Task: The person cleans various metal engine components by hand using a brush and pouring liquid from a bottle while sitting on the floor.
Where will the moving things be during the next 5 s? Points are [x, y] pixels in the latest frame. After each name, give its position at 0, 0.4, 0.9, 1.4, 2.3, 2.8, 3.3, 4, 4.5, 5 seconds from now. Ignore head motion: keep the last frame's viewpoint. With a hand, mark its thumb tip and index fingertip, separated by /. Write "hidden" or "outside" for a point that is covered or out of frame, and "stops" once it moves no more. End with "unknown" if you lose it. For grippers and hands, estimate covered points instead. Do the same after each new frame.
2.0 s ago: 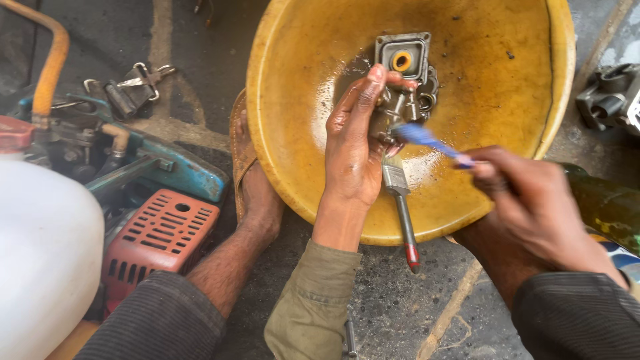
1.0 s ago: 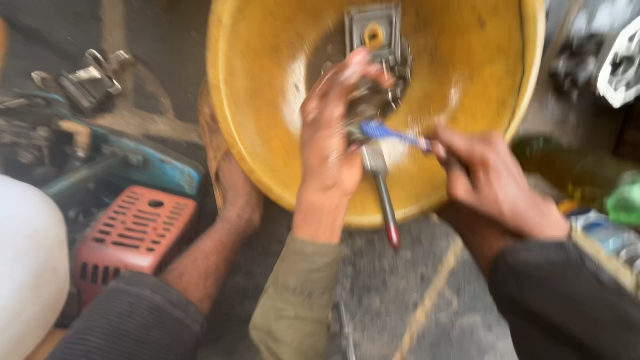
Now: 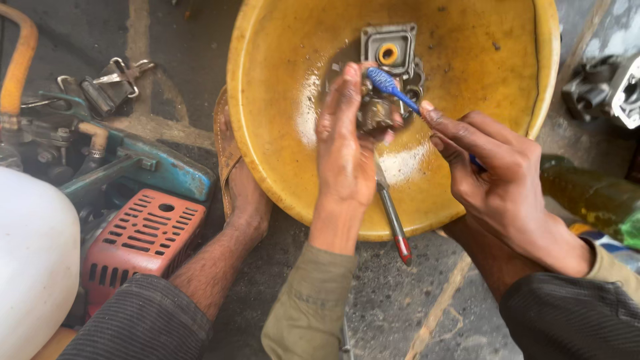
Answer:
blue and pink toothbrush: [418, 111] [422, 120] [422, 110] [425, 105] [413, 144] [466, 138] [468, 149] [457, 129] [399, 147] [474, 128]
brass pump cylinder with flange: [378, 110] [393, 123] [369, 94] [401, 106] [392, 93] [395, 106] [395, 112] [385, 57] [389, 44] [388, 63]
left hand: [349, 76]/[371, 68] [374, 85]/[391, 80] [339, 70]/[360, 62] [372, 71]/[394, 71] [383, 87]/[378, 58] [394, 78]/[394, 82] [395, 72]/[397, 76] [363, 55]/[383, 53] [358, 57]/[372, 24] [353, 72]/[388, 44]
right hand: [441, 141]/[432, 112] [439, 147]/[429, 121] [438, 138]/[432, 109] [436, 128]/[432, 96] [449, 180]/[424, 141] [479, 158]/[472, 130] [483, 159]/[473, 140] [476, 150]/[471, 129] [438, 176]/[406, 142] [481, 148]/[478, 121]

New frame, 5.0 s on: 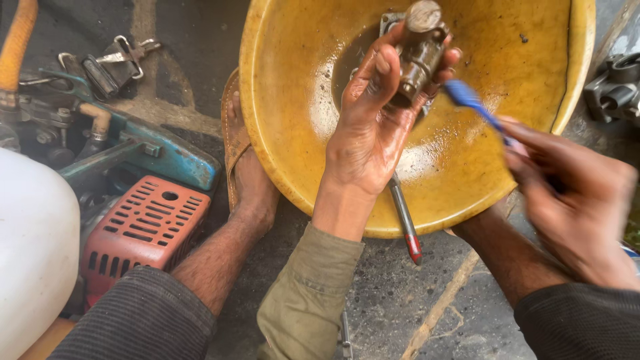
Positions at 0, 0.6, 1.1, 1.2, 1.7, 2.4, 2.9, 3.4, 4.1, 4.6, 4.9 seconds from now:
blue and pink toothbrush: [501, 131] [464, 99] [451, 129] [432, 122] [424, 110] [438, 114] [429, 119] [429, 149] [436, 135] [468, 136] [434, 110]
brass pump cylinder with flange: [418, 58] [412, 85] [423, 89] [421, 88] [404, 84] [435, 66] [433, 81] [367, 81] [384, 81] [376, 67] [389, 65]
left hand: [383, 66]/[418, 38] [385, 44]/[412, 36] [362, 40]/[436, 62] [346, 52]/[425, 72] [316, 47]/[422, 74] [382, 41]/[428, 56] [378, 29]/[442, 40] [315, 53]/[360, 53] [378, 55]/[391, 47] [341, 33]/[370, 29] [354, 36]/[382, 31]
right hand: [508, 152]/[506, 124] [509, 139]/[479, 105] [477, 155]/[466, 124] [483, 159]/[457, 128] [495, 153]/[452, 114] [487, 154]/[462, 120] [475, 150]/[451, 120] [478, 179]/[439, 136] [494, 156]/[450, 120] [491, 164]/[476, 127] [458, 138]/[450, 146]

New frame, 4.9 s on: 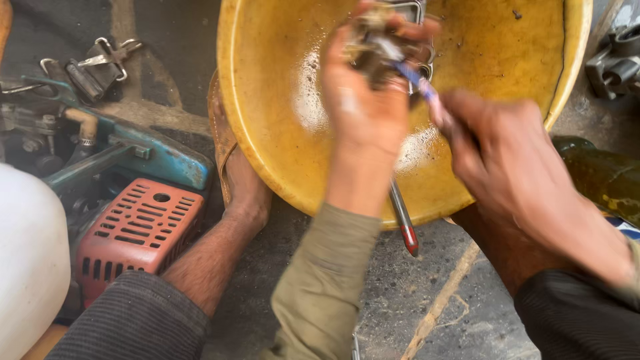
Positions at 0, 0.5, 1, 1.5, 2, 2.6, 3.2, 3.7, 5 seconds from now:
blue and pink toothbrush: [428, 93] [432, 89] [430, 89] [440, 105] [452, 108] [402, 144] [402, 130] [405, 128] [422, 129]
brass pump cylinder with flange: [376, 48] [402, 60] [400, 63] [349, 54] [401, 72] [363, 61] [368, 72] [385, 103] [358, 83]
left hand: [339, 20]/[366, 13] [367, 48]/[400, 27] [369, 54]/[396, 30] [313, 45]/[353, 13] [352, 56]/[386, 37] [292, 35]/[349, 35] [323, 40]/[354, 44] [327, 60]/[364, 69] [348, 54]/[351, 51]
right hand: [453, 120]/[447, 129] [440, 110]/[460, 124] [446, 121]/[468, 135] [465, 130]/[465, 140] [461, 124]/[479, 132] [414, 154]/[411, 160] [417, 146]/[406, 155] [406, 152]/[410, 158] [449, 171]/[433, 133]

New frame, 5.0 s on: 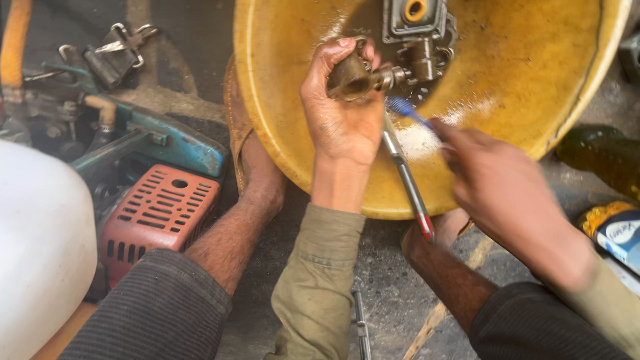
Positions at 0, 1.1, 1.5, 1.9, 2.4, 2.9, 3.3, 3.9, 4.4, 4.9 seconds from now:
blue and pink toothbrush: [428, 125] [393, 132] [388, 137] [384, 142] [423, 160] [432, 157] [443, 121] [404, 108] [415, 112] [414, 115]
brass pump cylinder with flange: [360, 78] [365, 86] [370, 91] [355, 94] [387, 107] [376, 71] [408, 54] [372, 74] [403, 77] [397, 79]
left hand: [349, 47]/[351, 44] [328, 35]/[355, 38] [322, 55]/[357, 58] [296, 50]/[352, 65] [335, 44]/[412, 80] [331, 9]/[404, 59] [384, 53]/[399, 11] [335, 44]/[384, 27] [371, 69]/[391, 45] [354, 64]/[393, 55]
right hand: [456, 168]/[439, 129] [436, 180]/[399, 115] [416, 178]/[389, 118] [416, 187]/[401, 140] [473, 178]/[434, 153] [461, 189]/[445, 160] [467, 162]/[453, 123] [433, 147]/[429, 115] [428, 137]/[432, 135] [428, 153]/[425, 138]

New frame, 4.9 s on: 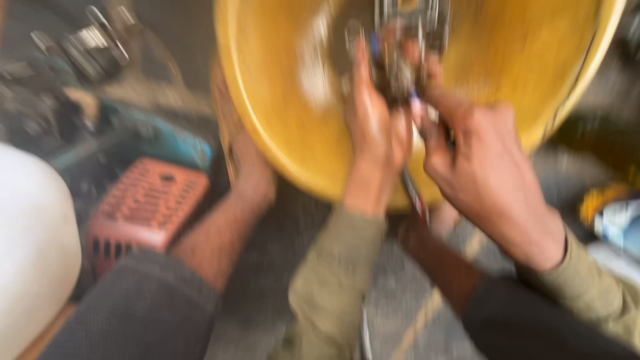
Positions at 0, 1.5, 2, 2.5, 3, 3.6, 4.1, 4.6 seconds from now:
blue and pink toothbrush: [414, 102] [447, 130] stops
brass pump cylinder with flange: [397, 65] [411, 47] [409, 57] [418, 64] [408, 64] [393, 75] [434, 65] [455, 36]
green plastic bottle: [605, 140] [613, 154] [588, 142] [591, 142] [578, 147] [551, 168] [618, 207] [626, 206]
left hand: [352, 48]/[393, 38] [390, 50]/[405, 21] [392, 62]/[392, 26] [415, 78]/[418, 44] [405, 64]/[405, 39] [396, 62]/[394, 50] [443, 54]/[438, 57] [497, 52]/[464, 32]
right hand: [428, 143]/[425, 127] [573, 175]/[612, 155] [557, 175]/[609, 139] [518, 174]/[566, 121] [529, 174]/[573, 108] [546, 199]/[580, 140] [550, 201]/[633, 184] [559, 205]/outside

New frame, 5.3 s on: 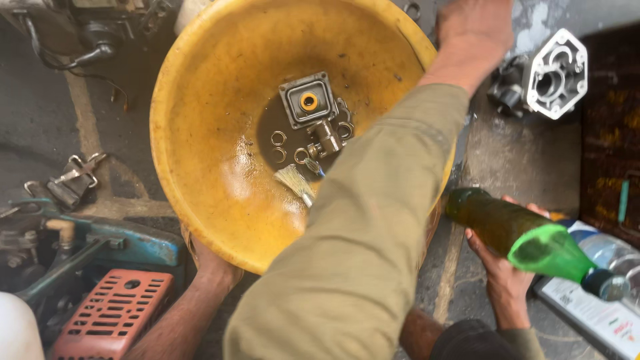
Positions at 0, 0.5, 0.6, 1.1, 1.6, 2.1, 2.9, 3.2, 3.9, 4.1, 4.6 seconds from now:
brass pump cylinder with flange: [325, 139] [325, 139] [325, 139] [302, 136] [281, 158] [267, 170] [281, 186] [285, 179] [300, 177] [302, 175] [278, 176]
green plastic bottle: [515, 235] [526, 232] [518, 232] [486, 241] stops
paintbrush with red-tipped handle: [300, 188] [300, 188] [300, 188] [300, 188] [320, 208] [305, 214] [373, 188] [374, 191] [400, 247] [394, 246] [404, 201]
left hand: [499, 17]/[499, 10] [331, 22]/outside [312, 83]/[309, 60] [309, 163]/[284, 122] [268, 174]/[251, 158] [212, 150]/[250, 139] [218, 158]/[267, 163] [229, 152]/[278, 160] [234, 157]/[290, 159] [237, 155]/[288, 154] [232, 154]/[261, 153]
right hand: [463, 234]/[523, 207] [475, 234]/[533, 211] [470, 238]/[516, 214] [428, 281]/[432, 265] [311, 241]/[301, 224] [282, 214]/[278, 200] [293, 193]/[279, 180] [298, 209]/[277, 188] [330, 205]/[291, 201] [310, 208]/[283, 193] [308, 180]/[304, 169]

